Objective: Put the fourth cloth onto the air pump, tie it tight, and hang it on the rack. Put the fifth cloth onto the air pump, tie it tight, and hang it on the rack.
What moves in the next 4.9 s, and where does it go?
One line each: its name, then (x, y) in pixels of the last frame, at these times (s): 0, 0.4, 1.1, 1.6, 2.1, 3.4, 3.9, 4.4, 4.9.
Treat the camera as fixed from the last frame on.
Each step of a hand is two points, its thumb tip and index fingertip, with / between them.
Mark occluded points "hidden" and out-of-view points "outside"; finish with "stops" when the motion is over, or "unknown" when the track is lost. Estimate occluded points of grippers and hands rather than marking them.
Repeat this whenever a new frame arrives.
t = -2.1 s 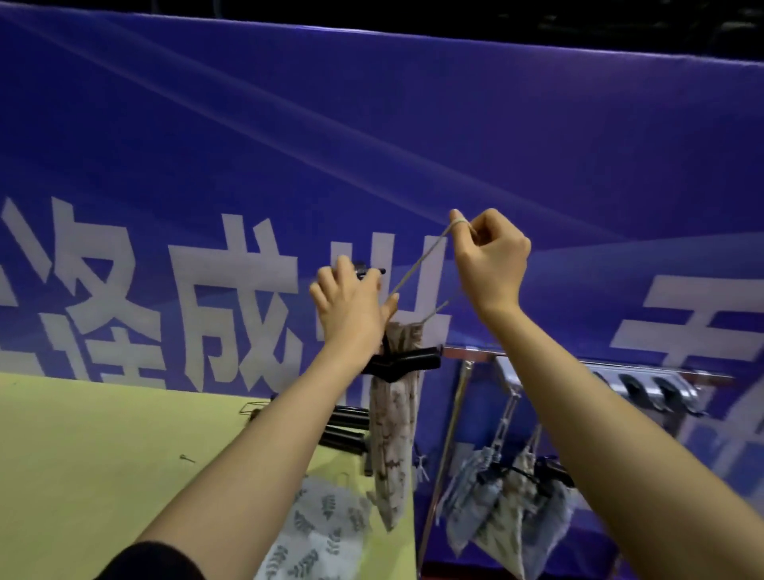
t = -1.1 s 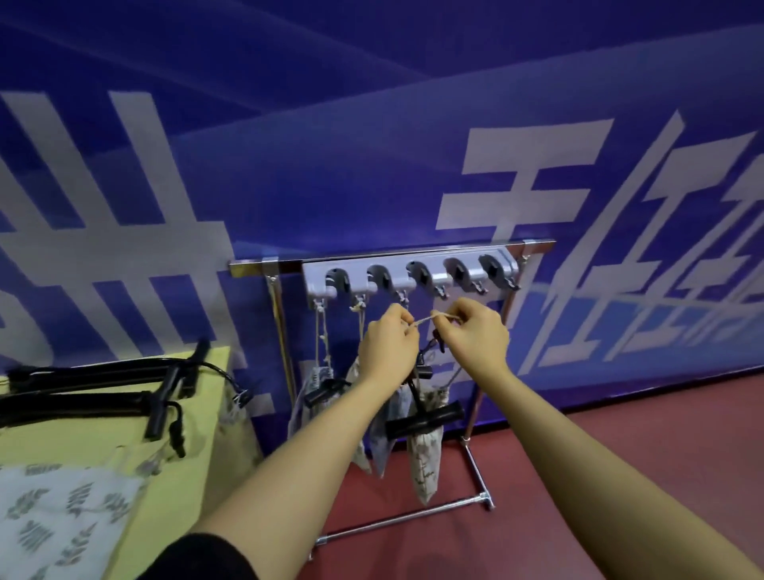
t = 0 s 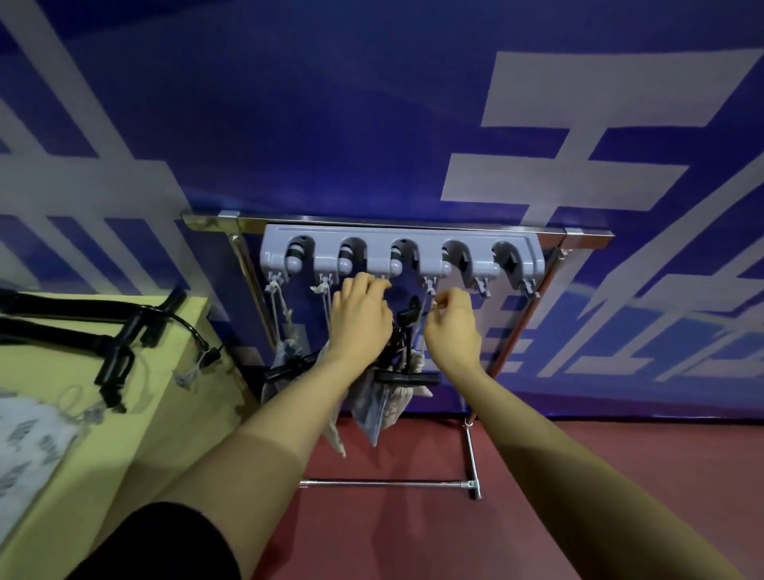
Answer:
leaf-print drawstring bag: (26, 452) (26, 452) (26, 452) outside (38, 488) (23, 473) outside outside outside
left hand: (383, 298)/(388, 279) (252, 337)/(262, 336) outside (38, 478)/(21, 456) outside outside outside outside outside
right hand: (435, 304)/(434, 303) (309, 327)/(305, 326) (62, 437)/(42, 435) (29, 440)/(32, 448) outside outside outside outside outside

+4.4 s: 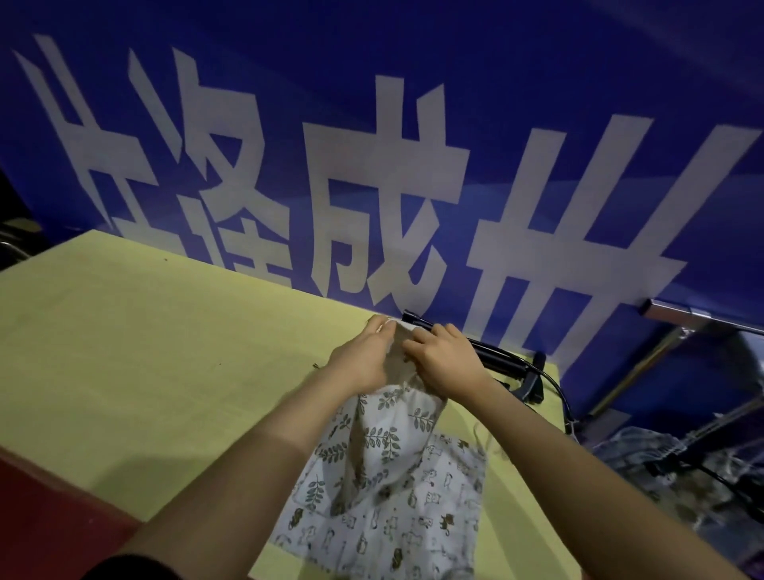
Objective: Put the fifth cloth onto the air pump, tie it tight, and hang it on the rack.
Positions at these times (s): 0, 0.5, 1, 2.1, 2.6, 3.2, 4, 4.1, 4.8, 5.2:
leaf-print drawstring bag: (380, 437) (368, 422) (367, 431) (360, 431) (355, 434) (363, 426) (390, 405) (394, 401) (394, 399) (381, 403)
black air pump: (451, 368) (451, 368) (451, 365) (452, 372) (473, 303) (407, 256) (396, 277) (395, 287) (409, 321) (401, 319)
left hand: (375, 372)/(391, 316) (371, 334)/(370, 318) (382, 333)/(385, 319) (373, 355)/(352, 308) (423, 356)/(412, 324) (396, 332)/(381, 307) (400, 329)/(379, 302) (407, 324)/(384, 293) (416, 336)/(427, 296) (431, 327)/(416, 299)
right hand: (416, 365)/(409, 356) (442, 312)/(439, 310) (445, 362)/(446, 349) (437, 382)/(435, 358) (437, 339)/(426, 321) (399, 361)/(383, 344) (436, 321)/(429, 314) (438, 315)/(432, 304) (444, 250)/(437, 244) (476, 162)/(471, 168)

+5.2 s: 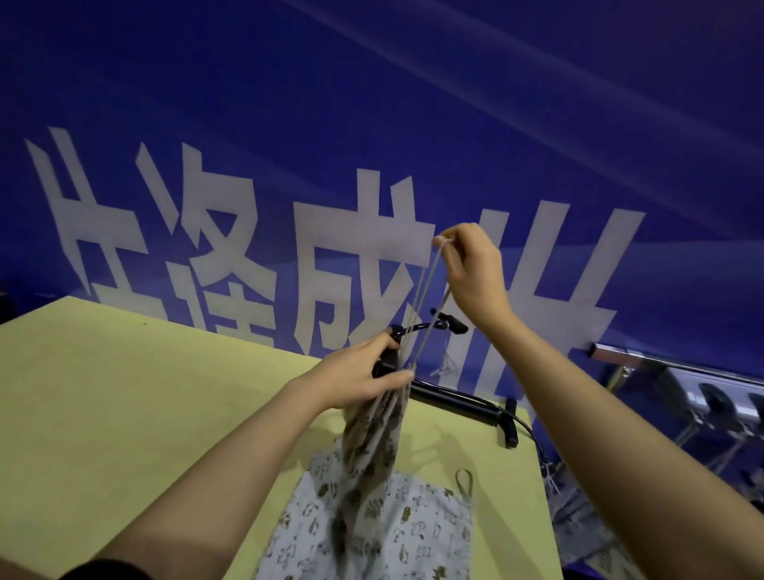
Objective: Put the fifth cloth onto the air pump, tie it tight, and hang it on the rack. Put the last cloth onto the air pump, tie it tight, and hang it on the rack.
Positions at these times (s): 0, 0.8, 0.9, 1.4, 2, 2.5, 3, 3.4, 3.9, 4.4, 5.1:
leaf-print drawstring bag: (370, 448) (357, 456) (357, 458) (450, 461) (646, 574) outside outside outside outside outside outside
black air pump: (388, 365) (408, 334) (413, 336) (495, 315) outside outside outside outside outside outside outside
left hand: (415, 370)/(399, 348) (388, 353)/(379, 330) (383, 353)/(378, 333) (545, 320)/(455, 329) (756, 389)/(676, 388) outside outside outside outside outside (554, 533)/(548, 523)
right hand: (442, 237)/(438, 241) (437, 213)/(448, 223) (446, 214)/(455, 227) (639, 200)/(614, 224) outside outside outside outside outside outside (592, 512)/(580, 516)

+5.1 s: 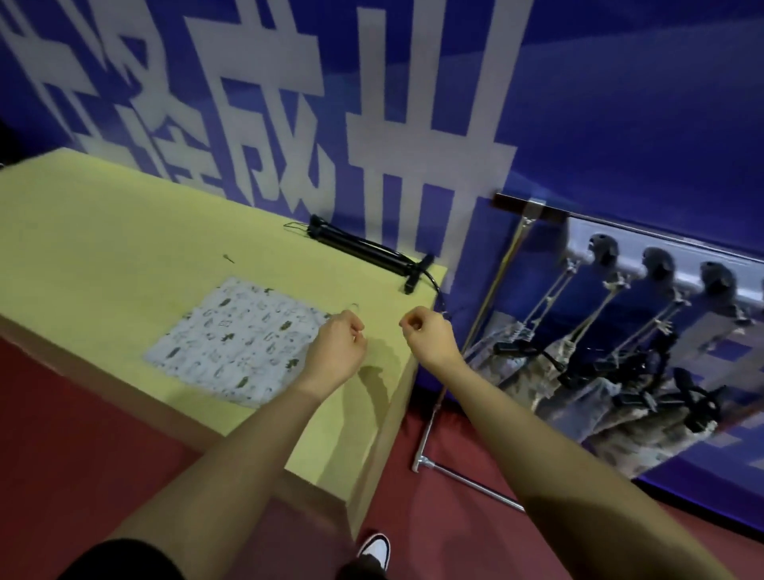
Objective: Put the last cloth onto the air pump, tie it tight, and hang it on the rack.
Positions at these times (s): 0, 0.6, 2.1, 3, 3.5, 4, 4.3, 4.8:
animal-print drawstring bag: (239, 341) (238, 358) (232, 365) (235, 320) (250, 303) (251, 297) (249, 290) (230, 277)
black air pump: (364, 249) (364, 249) (364, 249) (364, 249) (365, 253) (355, 241) (333, 216) (291, 225)
small metal inflation needle: (228, 258) (228, 258) (245, 235) hidden hidden hidden hidden hidden
left hand: (354, 331)/(358, 326) (328, 351)/(312, 335) (208, 279)/(218, 264) (230, 227)/(225, 192) (256, 212)/(264, 183) (264, 217)/(269, 191) (250, 218)/(250, 185) (203, 198)/(209, 157)
right hand: (405, 325)/(395, 328) (335, 331)/(325, 327) (245, 238)/(252, 240) (241, 225)/(246, 233) (334, 249)/(351, 230) (327, 227)/(335, 217) (300, 208)/(307, 194) (252, 221)/(255, 208)

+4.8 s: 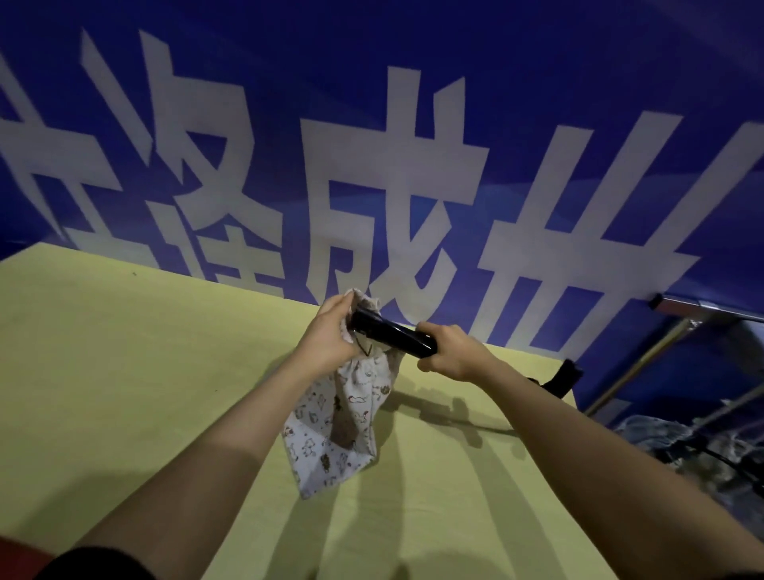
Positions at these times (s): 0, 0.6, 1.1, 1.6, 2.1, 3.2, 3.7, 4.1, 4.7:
animal-print drawstring bag: (340, 413) (307, 367) (338, 403) (339, 418) (346, 425) (346, 377) (346, 335) (357, 347) (357, 357)
black air pump: (442, 352) (449, 294) (384, 250) (356, 275) (357, 289) (362, 300) (369, 260) (380, 260) (348, 237)
left hand: (365, 345)/(355, 287) (384, 333)/(373, 310) (368, 322)/(354, 300) (350, 341)/(334, 318) (345, 345)/(330, 321) (360, 271)/(354, 261) (368, 253)/(363, 227) (399, 264)/(377, 244) (405, 251)/(389, 273)
right hand: (416, 362)/(413, 343) (405, 324)/(396, 299) (373, 334)/(377, 338) (373, 332)/(383, 334) (355, 284)/(360, 267) (404, 200)/(404, 191) (400, 117)/(415, 158) (385, 140)/(417, 184) (422, 149)/(443, 182)

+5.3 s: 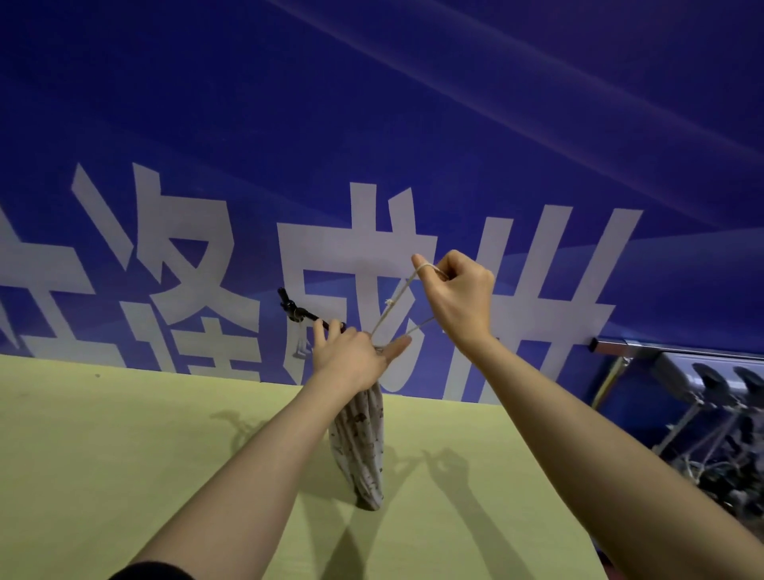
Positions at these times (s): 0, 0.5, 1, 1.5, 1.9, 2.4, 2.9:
animal-print drawstring bag: (361, 440) (537, 472) outside outside outside outside outside
black air pump: (334, 331) (522, 390) outside outside outside outside outside
left hand: (408, 335)/(362, 363) (507, 295)/(479, 322) outside outside outside outside outside
right hand: (416, 256)/(431, 281) (592, 239)/(619, 272) outside outside outside outside outside

